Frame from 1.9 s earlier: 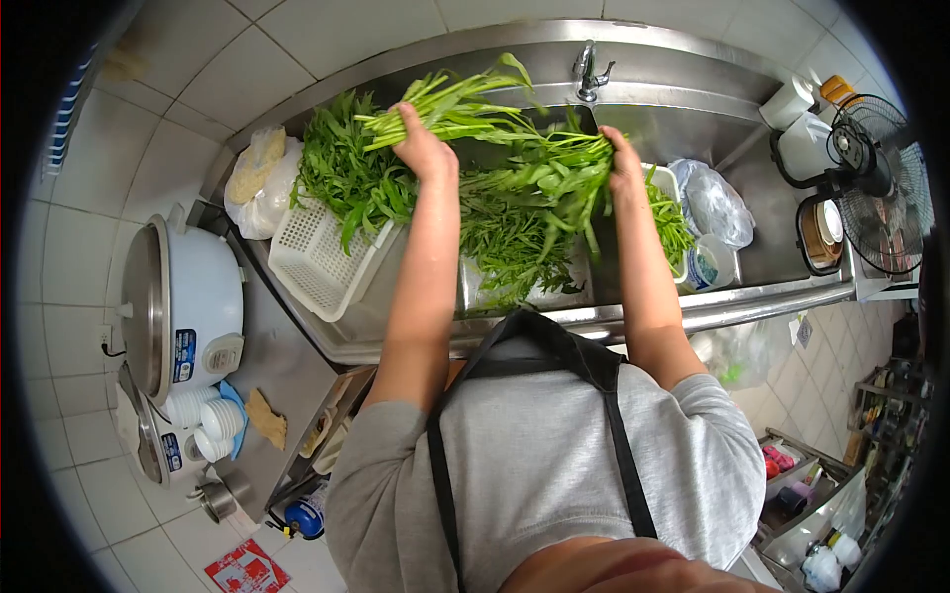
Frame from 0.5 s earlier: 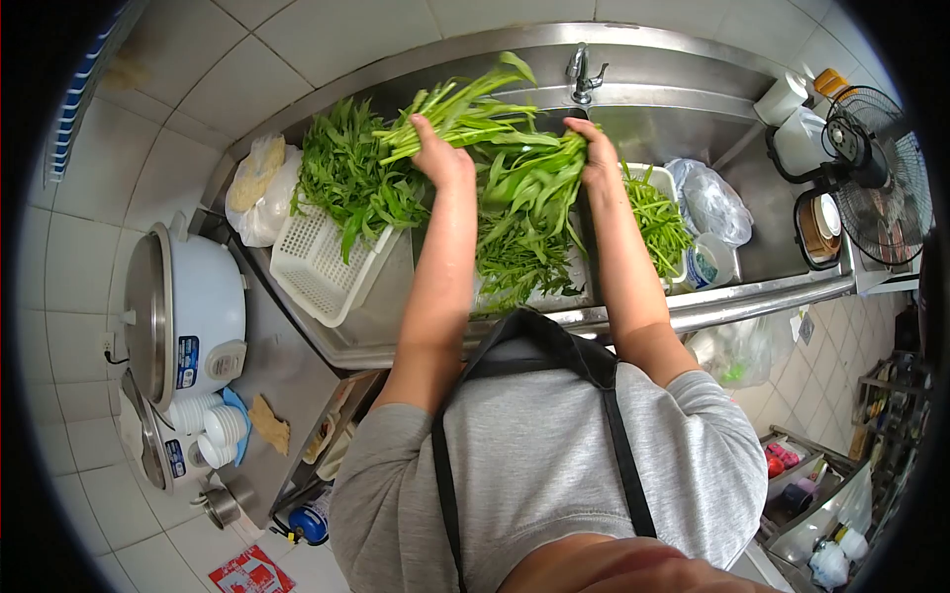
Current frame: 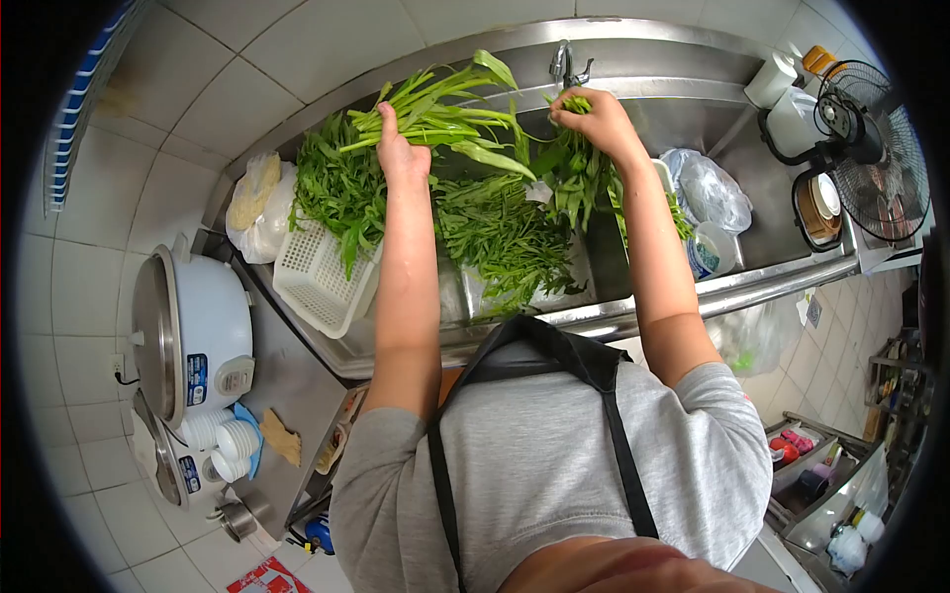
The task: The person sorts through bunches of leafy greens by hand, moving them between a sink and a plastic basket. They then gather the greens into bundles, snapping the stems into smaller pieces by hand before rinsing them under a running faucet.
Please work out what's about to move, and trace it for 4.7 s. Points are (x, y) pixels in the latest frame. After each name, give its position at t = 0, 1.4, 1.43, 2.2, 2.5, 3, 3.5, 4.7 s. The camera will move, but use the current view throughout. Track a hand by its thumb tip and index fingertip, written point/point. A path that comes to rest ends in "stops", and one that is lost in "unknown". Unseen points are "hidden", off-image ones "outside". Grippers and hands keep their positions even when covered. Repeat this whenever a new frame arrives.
bunch of green stems: (430, 119) (442, 106) (448, 104) (657, 188) (646, 207) (646, 207) hidden hidden
bunch of leafy greens: (573, 160) (708, 162) (714, 164) (806, 233) (807, 230) (778, 200) (593, 135) (538, 170)
left hand: (380, 102)/(395, 95) (388, 97)/(408, 91) (393, 95)/(414, 89) (672, 132)/(663, 139) (647, 137)/(637, 132) (605, 78)/(592, 57) (536, 113)/(542, 118) (545, 142)/(545, 145)
right hand: (559, 112)/(557, 106) (747, 129)/(740, 124) (753, 132)/(747, 126) (851, 228)/(848, 220) (850, 229)/(848, 223) (815, 179)/(811, 175) (592, 85)/(590, 87) (532, 103)/(529, 109)

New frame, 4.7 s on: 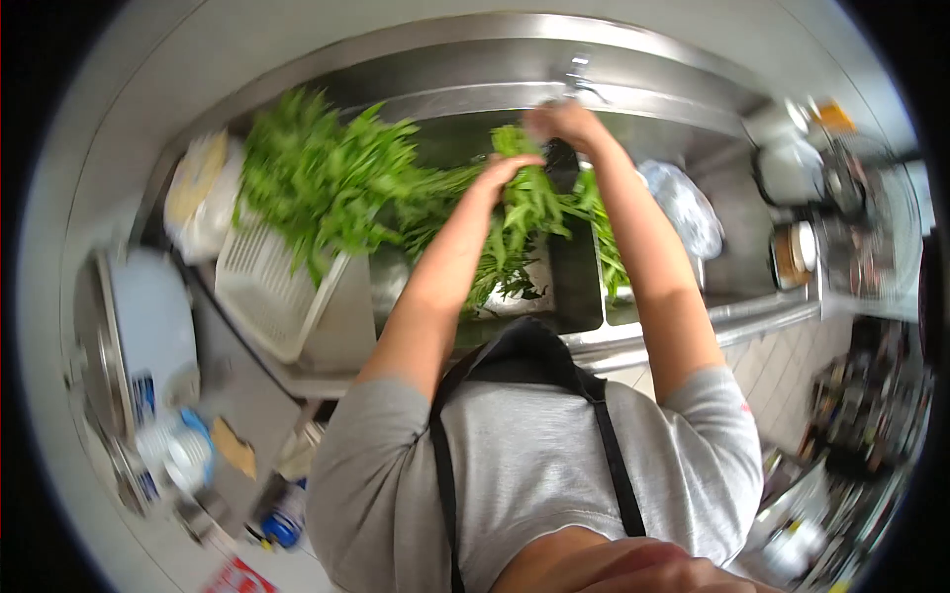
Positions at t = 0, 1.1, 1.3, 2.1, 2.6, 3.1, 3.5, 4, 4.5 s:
bunch of leafy greens: (524, 185) (512, 167) (499, 167) (459, 188) (518, 166) (510, 162) (493, 168) (472, 184) (444, 252)
small handful of leafy sprigs: hidden (541, 134) (543, 140) (546, 144) (558, 150) (554, 139) (551, 157) (563, 169) (527, 230)
left hand: (539, 157)/(534, 157) (519, 130)/(514, 127) (499, 135)/(495, 131) (467, 157)/(451, 155) (533, 138)/(532, 136) (517, 131)/(509, 128) (505, 136)/(495, 128) (484, 152)/(481, 142) (453, 223)/(447, 218)
right hand: (533, 110)/(527, 114) (534, 102)/(538, 107) (547, 100)/(545, 97) (538, 103)/(540, 104) (538, 106)/(533, 108) (534, 107)/(537, 105) (525, 112)/(528, 116) (531, 119)/(535, 124) (508, 199)/(511, 199)

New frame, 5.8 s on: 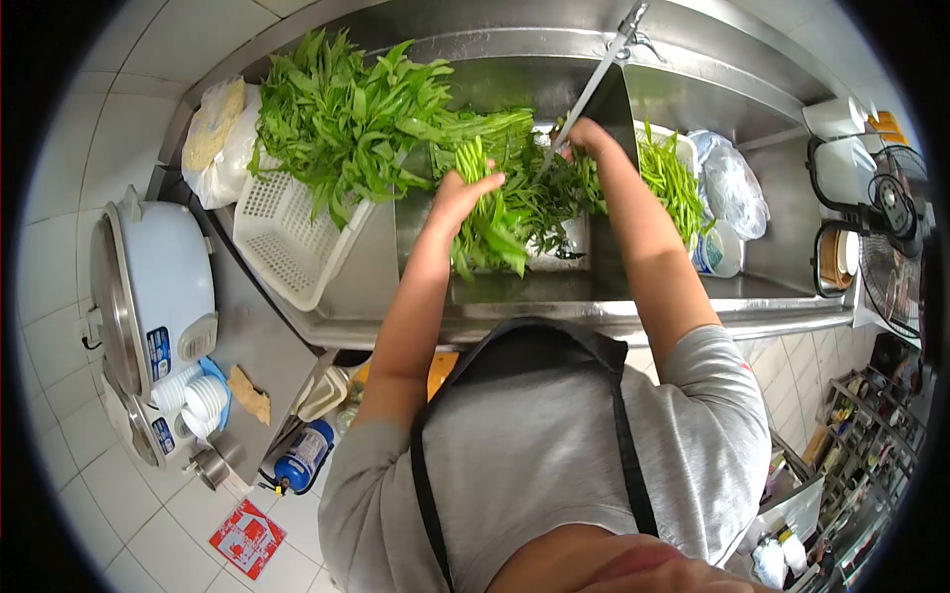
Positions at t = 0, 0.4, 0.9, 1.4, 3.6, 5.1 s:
bunch of leafy greens: (487, 211) (453, 223) (512, 214) (542, 209) hidden (576, 108)
small handful of leafy sprigs: (576, 175) (536, 191) (603, 176) (636, 188) hidden hidden
left hand: (502, 175)/(492, 163) (469, 198)/(462, 188) (524, 173)/(537, 163) (562, 162)/(577, 161) unknown
right hand: (552, 130)/(551, 137) (523, 150)/(531, 154) (591, 134)/(586, 141) (603, 148)/(595, 150) unknown

